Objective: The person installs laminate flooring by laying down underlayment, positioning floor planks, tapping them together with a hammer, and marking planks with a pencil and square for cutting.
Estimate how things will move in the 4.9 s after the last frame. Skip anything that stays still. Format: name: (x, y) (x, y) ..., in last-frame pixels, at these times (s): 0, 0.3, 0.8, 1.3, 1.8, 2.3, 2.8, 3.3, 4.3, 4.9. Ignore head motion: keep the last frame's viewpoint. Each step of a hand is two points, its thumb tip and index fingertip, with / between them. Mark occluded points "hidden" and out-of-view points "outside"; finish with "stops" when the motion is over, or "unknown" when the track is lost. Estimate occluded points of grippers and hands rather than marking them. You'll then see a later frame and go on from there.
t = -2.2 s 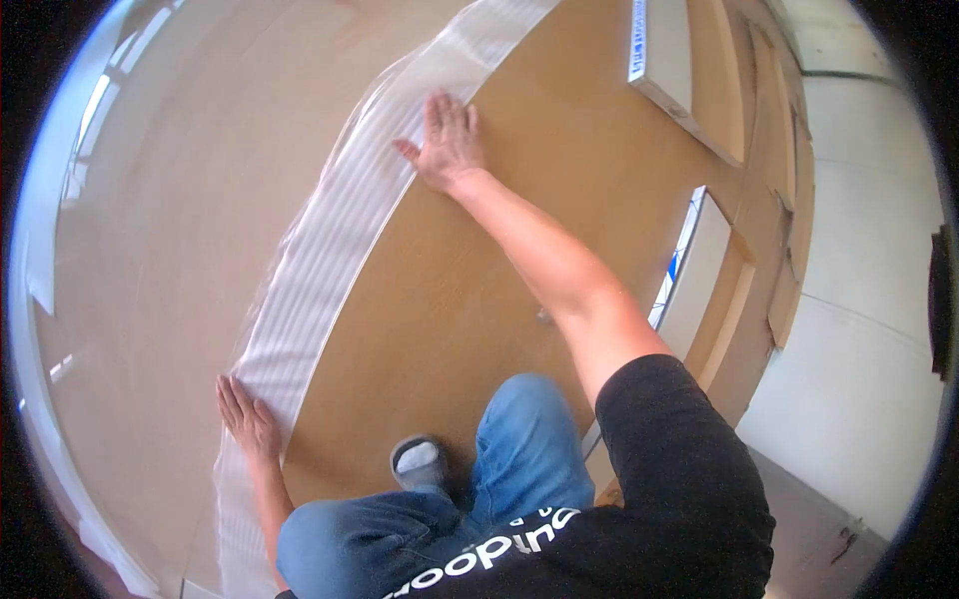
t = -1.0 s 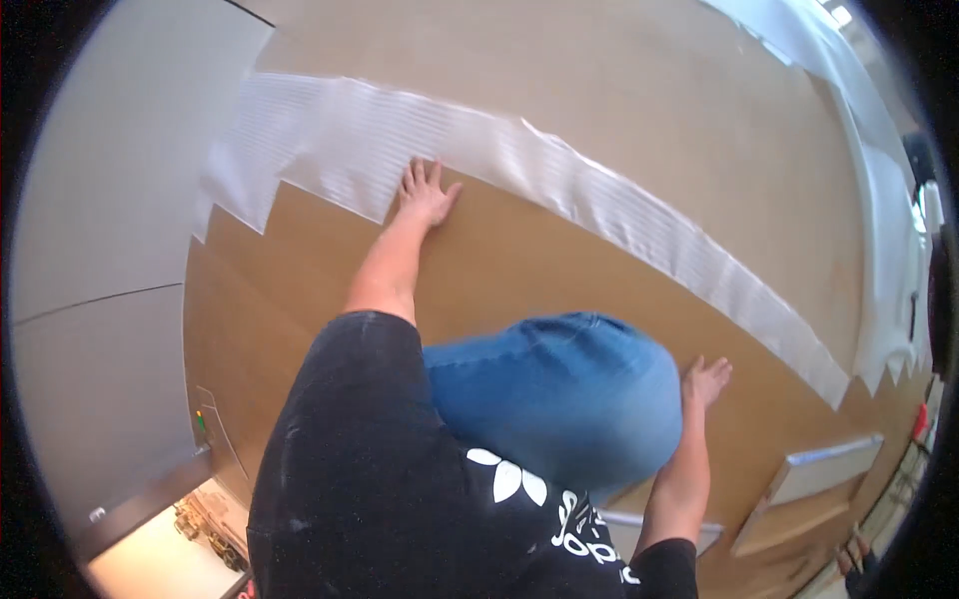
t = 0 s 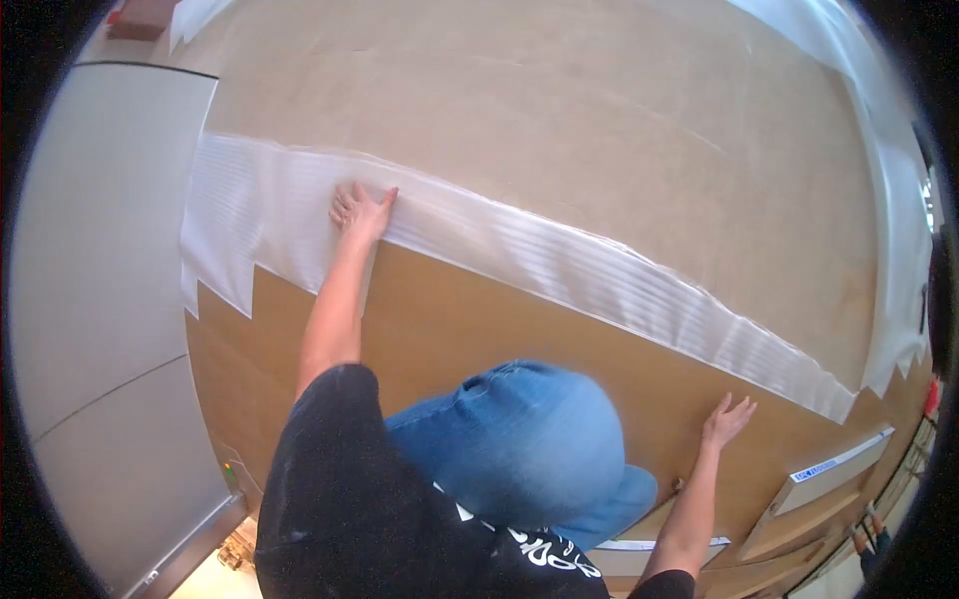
white foam underlayment sheet: (887, 150) (887, 150) (887, 150) (887, 150) (887, 150) (887, 150) (887, 150) (887, 150) hidden (836, 148)
left hand: (393, 186)/(348, 177) (448, 134)/(417, 123) (395, 110)/(361, 107) (713, 173)/(713, 140) (756, 194)/(761, 165) (743, 196)/(753, 166) (746, 206)/(753, 174) (747, 91)/(753, 75) (583, 33)/outside (481, 148)/(498, 144)
right hand: (727, 396)/(748, 399) (739, 377)/(758, 372) (724, 373)/(744, 366) (711, 377)/(737, 369) (687, 367)/(709, 357) (874, 234)/(881, 251) (833, 256)/(834, 259) (802, 224)/(815, 218) (704, 373)/(720, 364) (534, 589)/(545, 592)

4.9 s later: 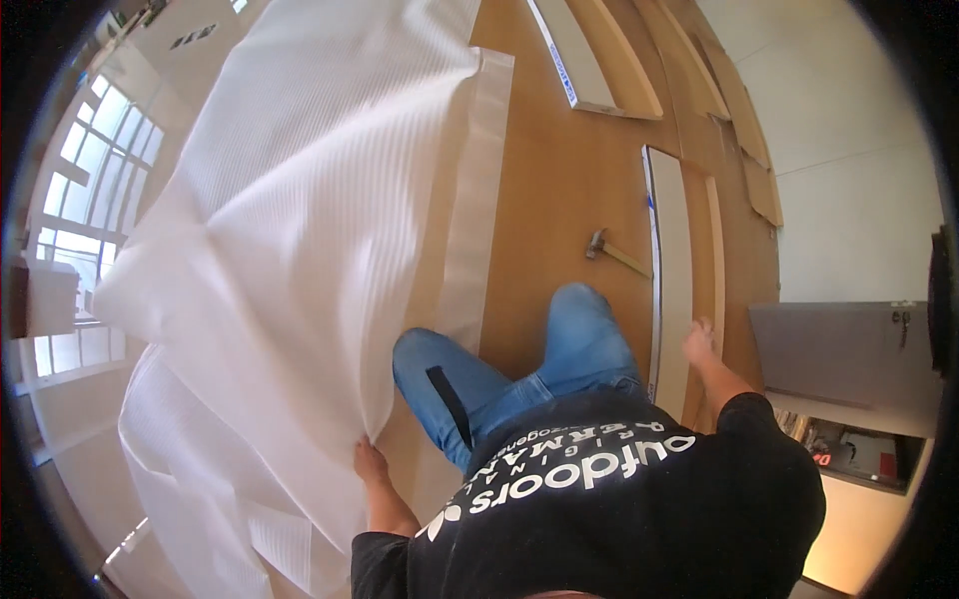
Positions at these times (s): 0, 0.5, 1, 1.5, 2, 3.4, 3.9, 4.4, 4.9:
white foam underlayment sheet: (285, 225) (321, 269) (401, 278) (403, 154) (438, 70) (414, 86) (389, 150) (359, 261) (348, 340)
left hand: (371, 446)/(365, 435) (418, 491)/(409, 491) (372, 413)/(366, 418) (433, 194)/(406, 185) (437, 126)/(423, 109) (433, 96)/(422, 85) (394, 224)/(374, 218) (385, 359)/(364, 369) (377, 416)/(349, 422)
right hand: (684, 338)/(689, 324) (655, 334)/(658, 325) (670, 329)/(671, 320) (590, 210)/(587, 199) (527, 129)/(534, 116) (524, 128)/(529, 115) (527, 126)/(532, 111) (533, 133)/(537, 121) (655, 284)/(652, 272)

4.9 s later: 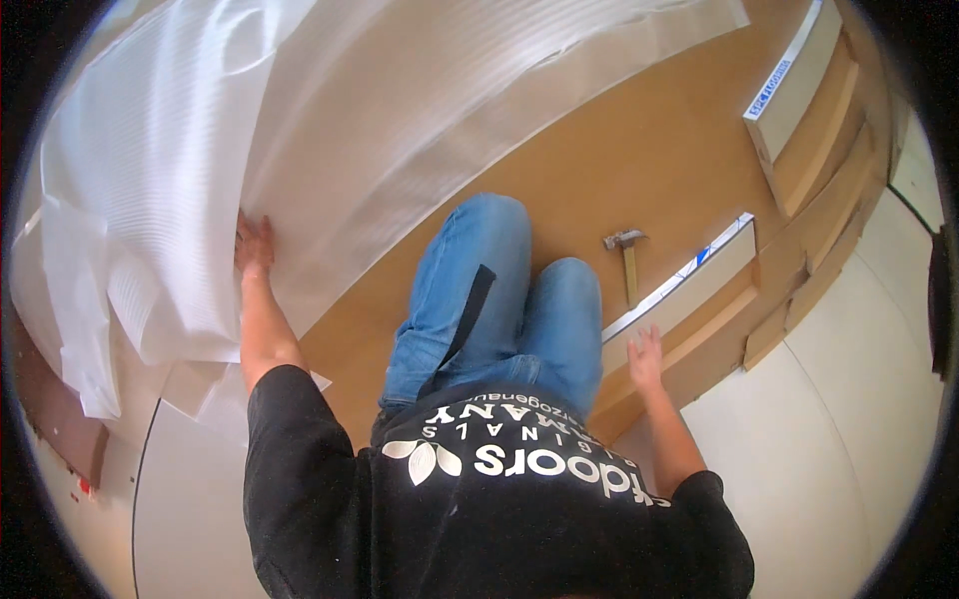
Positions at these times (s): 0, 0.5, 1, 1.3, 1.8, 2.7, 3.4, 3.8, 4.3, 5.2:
white foam underlayment sheet: (285, 120) (297, 110) (335, 43) outside outside outside stops
claw hammer with yellowish handle: (628, 261) (628, 261) (628, 261) (628, 261) (628, 261) (628, 261) (628, 261) (639, 263) (633, 221) (707, 119)
wood-look floor plank: (677, 302) (677, 302) (677, 302) (677, 302) (682, 355) (669, 414) (629, 510) (649, 198) (609, 58) (649, 26)
left hand: (266, 217)/(235, 207) (248, 222)/(234, 220) (253, 253)/(240, 239) (250, 236)/(224, 231) (341, 168)/(307, 133) (523, 263)/(531, 215) (573, 426)/(533, 405) (414, 186)/(376, 222) (458, 32)/(425, 60) (441, 63)/(416, 89)
right hand: (630, 342)/(640, 328) (622, 376)/(630, 367) (629, 377)/(633, 376) (603, 368)/(611, 374) (592, 335)/(609, 340) (624, 394)/(624, 391) (665, 433)/(671, 423) (650, 271)/(672, 264) (636, 229)/(644, 220) (701, 115)/(715, 109)

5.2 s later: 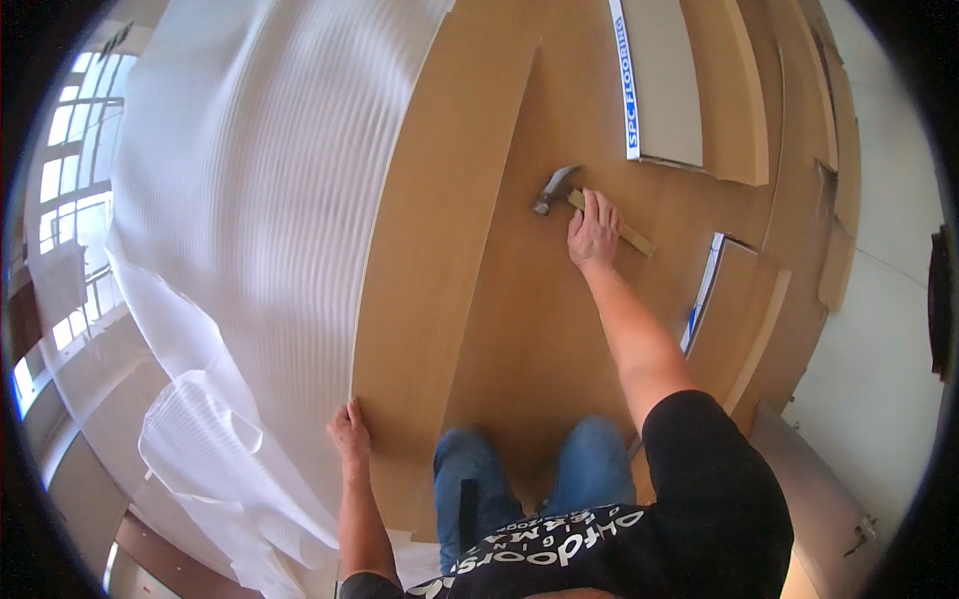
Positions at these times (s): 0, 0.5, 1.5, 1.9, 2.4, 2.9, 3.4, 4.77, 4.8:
wood-look floor plank: (423, 270) (432, 261) (407, 285) (423, 268) (429, 250) (434, 245) (423, 308) (428, 322) (426, 316)
left hand: (351, 402)/(356, 420) (357, 412)/(359, 433) (332, 400)/(337, 416) (353, 401)/(361, 416) (350, 408)/(354, 427) (353, 395)/(359, 414) (359, 384)/(356, 401) (408, 362)/(373, 358) (407, 360)/(371, 357)
right hand: (580, 213)/(588, 190) (577, 221)/(587, 195) (570, 213)/(580, 186) (525, 215)/(536, 188) (486, 187)/(493, 204) (484, 187)/(506, 209) (474, 186)/(492, 202) (545, 181)/(556, 173) (565, 187)/(575, 170)

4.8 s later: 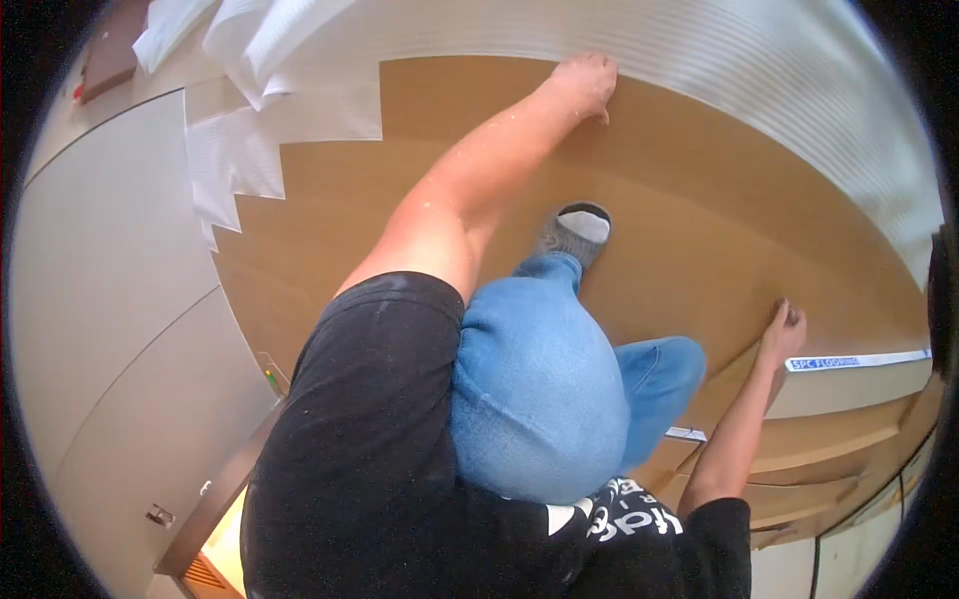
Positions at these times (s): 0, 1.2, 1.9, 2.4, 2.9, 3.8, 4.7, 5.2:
claw hammer with yellowish handle: (788, 322) (883, 188) hidden hidden hidden (713, 294) (689, 289) (689, 289)
wood-look floor plank: (674, 145) (714, 157) (713, 153) (713, 155) (714, 155) (691, 152) (617, 109) (630, 117)
left hand: (605, 114)/(602, 69) (674, 139)/(701, 89) (669, 133)/(700, 84) (665, 132)/(696, 83) (662, 128)/(697, 83) (641, 144)/(653, 98) (445, 74)/(429, 64) (454, 73)/(439, 59)
right hand: (781, 299)/(785, 306) (906, 200)/(901, 197) (917, 209)/(915, 211) (921, 213)/(918, 212) (924, 216)/(922, 213) (735, 328)/(733, 301) (679, 86)/(672, 77) (679, 88)/(678, 89)

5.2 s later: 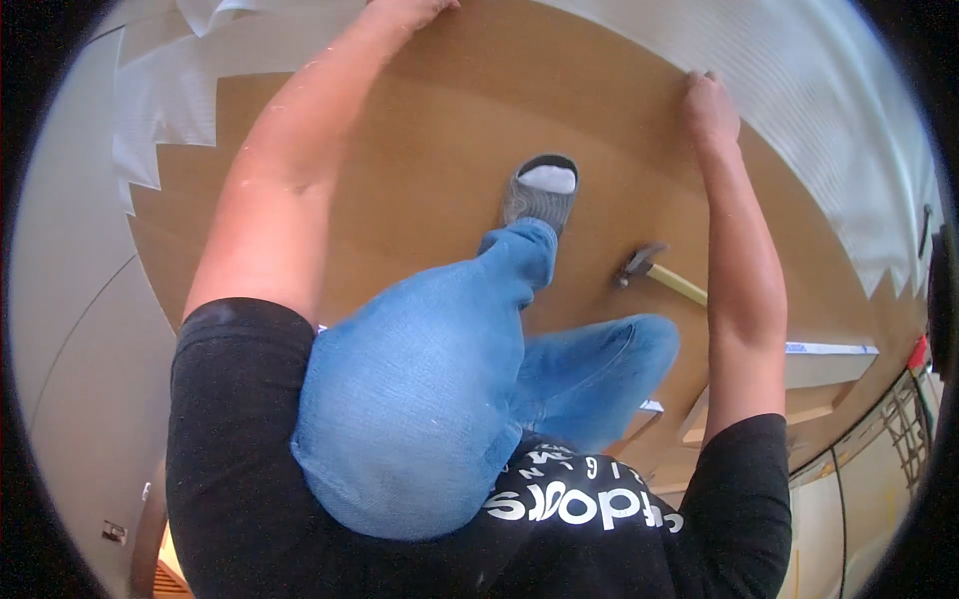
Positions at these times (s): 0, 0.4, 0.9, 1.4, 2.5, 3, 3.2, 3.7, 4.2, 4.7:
wood-look floor plank: (614, 90) (625, 113) (792, 200) stops
wood-look floor plank: (821, 368) (821, 368) (821, 368) (821, 368) (842, 433) (798, 448) (796, 453) (784, 508) (772, 536) (832, 435)
left hand: (455, 4)/outside (427, 36)/(433, 12) (385, 18)/outside (672, 118)/(709, 90) (661, 123)/(685, 83) (633, 108)/(655, 80) (655, 101)/(661, 83) (765, 403)/(747, 388) (684, 517)/(674, 497) (839, 300)/(839, 253)
right hand: (694, 83)/(690, 83) (649, 104)/(657, 88) (846, 150)/(864, 180) (797, 294)/(800, 313) (752, 386)/(760, 394) (704, 428)/(712, 422) (693, 418)/(696, 406) (668, 462)/(664, 438) (627, 554)/(599, 546) (591, 518)/(567, 522)

